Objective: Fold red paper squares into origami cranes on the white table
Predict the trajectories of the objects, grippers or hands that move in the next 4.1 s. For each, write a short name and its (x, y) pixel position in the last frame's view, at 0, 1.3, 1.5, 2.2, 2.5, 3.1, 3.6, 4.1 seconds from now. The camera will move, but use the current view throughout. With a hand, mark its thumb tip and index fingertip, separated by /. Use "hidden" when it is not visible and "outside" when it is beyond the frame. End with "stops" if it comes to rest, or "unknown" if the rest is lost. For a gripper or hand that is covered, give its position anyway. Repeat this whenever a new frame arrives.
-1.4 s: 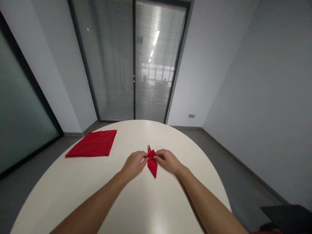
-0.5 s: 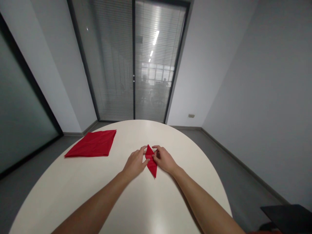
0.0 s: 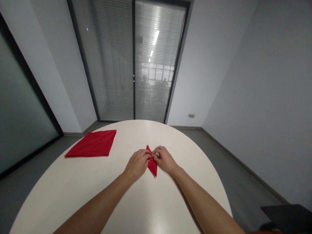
red origami paper crane: (152, 161) (152, 161) (151, 161) (151, 161) (150, 160) (153, 153) (151, 150) (152, 158)
left hand: (148, 159)/(152, 158) (146, 161)/(152, 159) (146, 160)/(152, 159) (145, 160)/(149, 158) (145, 157)/(149, 155) (148, 157)/(151, 151) (148, 151)/(149, 151) (148, 157)/(148, 158)
right hand: (154, 156)/(151, 156) (154, 160)/(149, 153) (154, 161)/(148, 160) (159, 159)/(151, 157) (158, 160)/(151, 157) (155, 153)/(153, 153) (153, 151)/(153, 152) (152, 156)/(153, 158)

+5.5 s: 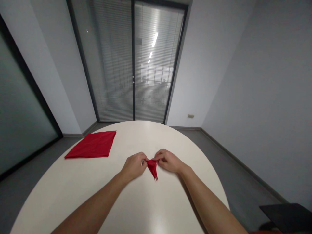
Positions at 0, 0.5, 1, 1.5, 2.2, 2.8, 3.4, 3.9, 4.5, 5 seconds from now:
left hand: (144, 161)/(148, 162) (148, 163)/(150, 164) (149, 162)/(152, 163) (148, 164)/(151, 163) (149, 166)/(152, 166) (150, 168)/(153, 168) (151, 168)/(154, 169) (151, 165)/(152, 166) (150, 164)/(152, 162) (150, 166)/(154, 165)
right hand: (160, 162)/(152, 163) (154, 163)/(152, 162) (154, 160)/(150, 158) (155, 160)/(149, 157) (157, 158)/(152, 154) (157, 154)/(155, 146) (157, 157)/(154, 146) (156, 161)/(154, 158) (157, 164)/(152, 163) (159, 166)/(153, 166)

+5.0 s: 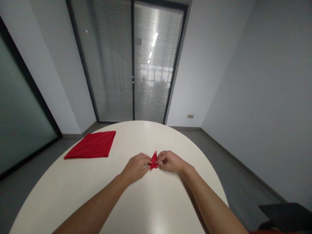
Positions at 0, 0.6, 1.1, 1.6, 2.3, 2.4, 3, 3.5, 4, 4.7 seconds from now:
red origami paper crane: (154, 161) (155, 161) (154, 161) (153, 160) (152, 159) (152, 159) (152, 159) (152, 157) (152, 154) (150, 161)
left hand: (150, 166)/(154, 165) (153, 167)/(154, 168) (154, 168)/(154, 168) (145, 165)/(152, 164) (147, 162)/(150, 160) (147, 161)/(150, 159) (149, 162)/(150, 159) (144, 159)/(148, 157) (146, 154)/(150, 151) (146, 158)/(147, 153)
right hand: (159, 166)/(154, 166) (156, 163)/(156, 165) (158, 165)/(156, 166) (160, 161)/(154, 157) (159, 159)/(155, 158) (160, 160)/(154, 158) (157, 156)/(153, 155) (155, 161)/(152, 151) (153, 157)/(152, 153) (152, 158)/(151, 152)

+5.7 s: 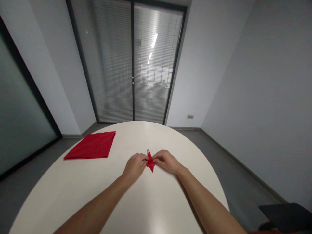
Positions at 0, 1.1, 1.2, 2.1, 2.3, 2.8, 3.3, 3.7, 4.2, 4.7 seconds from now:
red origami paper crane: (151, 162) (151, 157) (151, 157) (150, 157) (149, 157) (149, 158) (151, 155) (151, 156) (151, 159) (151, 160)
left hand: (146, 162)/(150, 161) (149, 168)/(152, 156) (149, 168)/(152, 156) (147, 160)/(151, 158) (145, 160)/(148, 159) (145, 160)/(144, 149) (145, 154)/(146, 150) (146, 156)/(148, 152) (146, 157)/(150, 156) (145, 157)/(149, 157)
right hand: (155, 161)/(151, 162) (153, 161)/(150, 159) (153, 161)/(150, 158) (151, 161)/(150, 155) (151, 162)/(151, 151) (151, 160)/(150, 148) (152, 154)/(152, 148) (152, 154)/(151, 151) (155, 150)/(156, 150) (158, 147)/(158, 150)

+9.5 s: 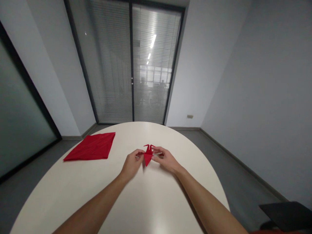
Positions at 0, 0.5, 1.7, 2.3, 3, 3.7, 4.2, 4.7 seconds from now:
right hand: (152, 157)/(152, 149) (152, 157)/(153, 156) (150, 158)/(152, 160) (151, 156)/(151, 157) (152, 156)/(151, 156) (153, 158)/(153, 156) (152, 157)/(153, 155) (151, 156)/(153, 152)

